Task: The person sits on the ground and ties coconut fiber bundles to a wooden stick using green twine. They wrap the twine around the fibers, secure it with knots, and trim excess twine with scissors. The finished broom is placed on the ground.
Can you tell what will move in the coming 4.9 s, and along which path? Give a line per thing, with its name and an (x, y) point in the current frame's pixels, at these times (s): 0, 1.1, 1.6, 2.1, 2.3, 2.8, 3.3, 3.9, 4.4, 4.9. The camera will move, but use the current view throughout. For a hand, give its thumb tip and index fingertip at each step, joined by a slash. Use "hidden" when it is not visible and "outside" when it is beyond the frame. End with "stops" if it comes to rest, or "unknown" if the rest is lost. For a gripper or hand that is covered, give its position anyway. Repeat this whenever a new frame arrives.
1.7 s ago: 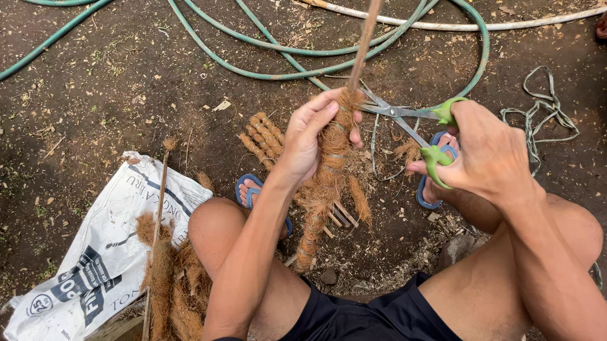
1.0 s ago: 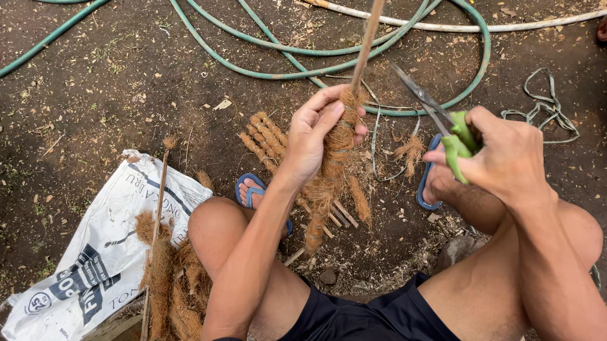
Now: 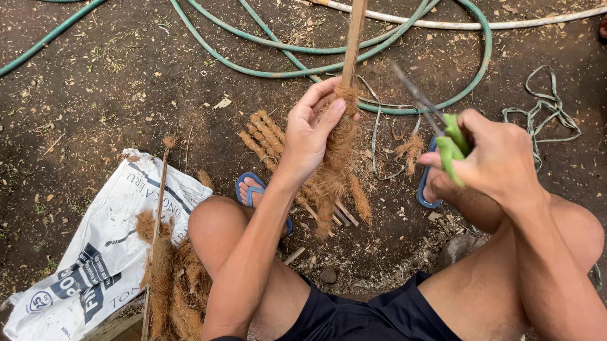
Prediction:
coconut fiber wrapped wooden pole: (340, 135) (332, 113) (336, 123) (334, 105) (378, 126) (407, 93) (404, 93) (330, 95) (313, 99) (346, 106)
green-handled scissors: (438, 125) (425, 127) (403, 129) (404, 130) (424, 115) (439, 101) (443, 98) (433, 97) (373, 141) (390, 152)
left hand: (342, 103)/(345, 79) (352, 104)/(342, 78) (331, 94)/(328, 65) (322, 93)/(311, 75) (379, 140)/(368, 125) (389, 162)/(378, 130) (394, 159)/(398, 147) (339, 106)/(347, 133) (306, 105)/(330, 100) (310, 86)/(330, 70)
right hand: (424, 154)/(453, 139) (423, 153)/(444, 136) (389, 155)/(398, 149) (392, 130)/(383, 149) (405, 109)/(388, 117) (390, 122)/(416, 108) (395, 122)/(420, 107) (402, 118)/(417, 109) (358, 155)/(350, 153) (363, 170)/(367, 170)

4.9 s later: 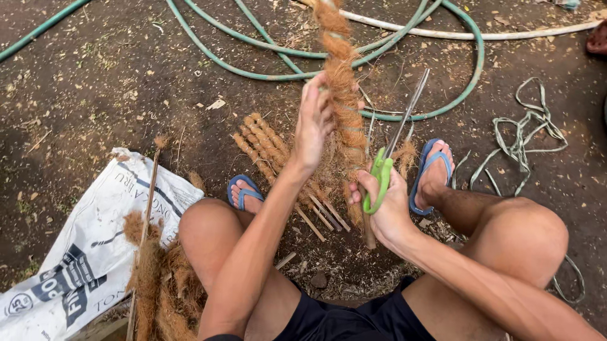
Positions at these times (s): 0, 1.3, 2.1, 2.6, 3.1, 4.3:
coconut fiber wrapped wooden pole: (346, 109) (315, 106) (303, 78) (324, 87) (300, 77) (308, 117)
green-handled scissors: (387, 156) (365, 150) (372, 157) (365, 155) (364, 159) (360, 156)
left hand: (312, 87)/(331, 72) (280, 88)/(290, 72) (306, 88)/(299, 67) (331, 99)/(311, 74) (302, 88)/(291, 65) (267, 80)/(311, 84)
right hand: (359, 173)/(364, 173) (358, 170)/(381, 163) (373, 175)/(359, 181) (369, 165)/(357, 183) (369, 164)/(356, 183) (347, 182)/(375, 165)

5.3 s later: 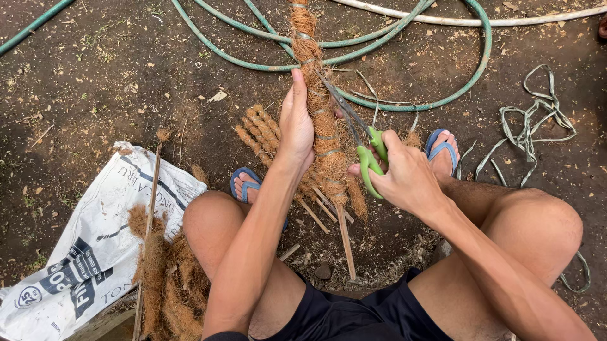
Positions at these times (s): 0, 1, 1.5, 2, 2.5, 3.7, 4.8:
coconut fiber wrapped wooden pole: (320, 106) (319, 111) (325, 109) (322, 108) (323, 109) (335, 103) (355, 94)
green-handled scissors: (362, 140) (372, 126) (371, 125) (385, 119) (385, 118) (392, 109) (447, 81)
left hand: (294, 72)/(328, 78) (297, 67)/(331, 73) (307, 71)/(336, 78) (300, 74)/(306, 67) (302, 71)/(339, 79) (325, 85)/(329, 76) (360, 107)/(352, 107)
right hand: (351, 167)/(382, 155) (362, 163)/(404, 120) (362, 161)/(403, 124) (374, 149)/(407, 131) (370, 153)/(410, 118) (386, 134)/(412, 122) (423, 102)/(454, 102)

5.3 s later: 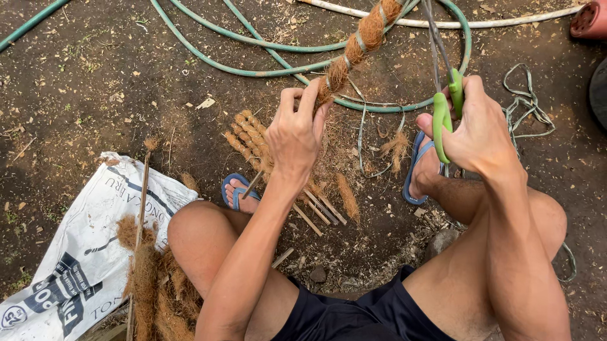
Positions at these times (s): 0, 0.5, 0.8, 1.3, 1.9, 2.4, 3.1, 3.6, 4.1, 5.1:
coconut fiber wrapped wooden pole: (325, 90) (329, 88) (316, 84) (304, 84) (301, 85) (303, 84) (290, 95) (309, 76) (334, 49) (303, 36)
green-handled scissors: (445, 83) (450, 83) (462, 79) (445, 94) (447, 93) (450, 96) (374, 114) (372, 110) (394, 104) (363, 135)
left hand: (327, 102)/(316, 80) (321, 104)/(317, 80) (304, 95)/(304, 76) (285, 87)/(292, 71) (284, 86)/(291, 72) (290, 93)/(293, 73) (258, 73)/(280, 58) (270, 78)/(279, 77) (372, 122)/(364, 109) (322, 98)/(308, 80)
right hand: (424, 111)/(452, 96) (429, 109)/(453, 97) (439, 107)/(450, 104) (427, 124)/(453, 112) (429, 122)/(450, 113) (436, 120)/(443, 112) (364, 140)/(370, 135) (362, 139)/(368, 135) (375, 128)/(383, 125) (366, 152)/(356, 158)

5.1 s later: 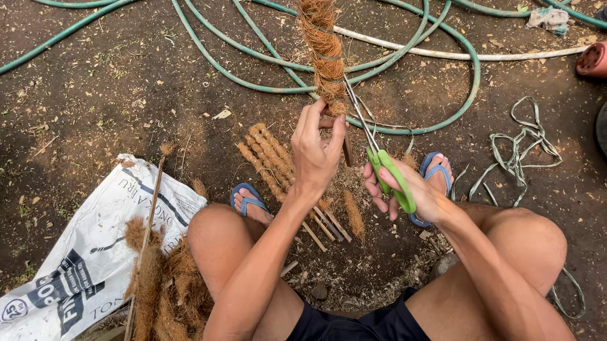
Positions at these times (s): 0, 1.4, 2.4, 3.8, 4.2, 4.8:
coconut fiber wrapped wooden pole: (327, 62) (354, 49) (369, 58) (372, 69) (383, 78) (411, 84)
green-handled scissors: (377, 153) (397, 134) (440, 108) (434, 114) (438, 116) (448, 110)
left hand: (341, 117)/(328, 100) (352, 125)/(343, 106) (348, 127)/(336, 107) (349, 133)/(340, 114) (354, 142)/(348, 124) (379, 182)/(369, 153)
right hand: (378, 170)/(368, 175) (385, 160)/(387, 155) (405, 145)/(448, 127) (411, 149)/(465, 118) (436, 137)/(463, 127) (424, 132)/(420, 119)

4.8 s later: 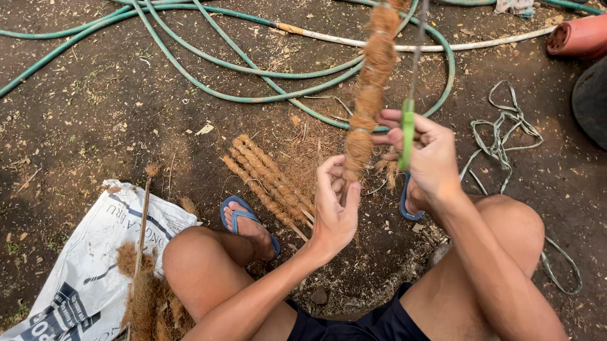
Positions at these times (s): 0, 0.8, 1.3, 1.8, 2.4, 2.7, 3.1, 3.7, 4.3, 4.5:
coconut fiber wrapped wooden pole: (372, 85) (337, 105) (317, 108) (308, 111) (300, 115) (303, 116) (303, 115) (302, 116) (295, 124) (291, 123)
green-handled scissors: (410, 106) (377, 119) (396, 133) (374, 141) (371, 144) (370, 141) (371, 141) (375, 139) (369, 131) (369, 133)
left hand: (355, 184)/(342, 157) (335, 151)/(333, 130) (307, 150)/(315, 126) (297, 150)/(308, 124) (285, 146)/(313, 125) (288, 146)/(315, 126) (287, 146)/(315, 126) (286, 145)/(314, 125) (284, 144)/(314, 127) (281, 142)/(310, 125)
right hand: (390, 130)/(386, 118) (364, 145)/(369, 126) (383, 159)/(399, 149) (369, 175)/(396, 146) (368, 176)/(393, 142) (368, 171)/(392, 142) (385, 158)/(395, 146) (372, 169)/(396, 144) (363, 165)/(396, 128) (367, 167)/(395, 129)

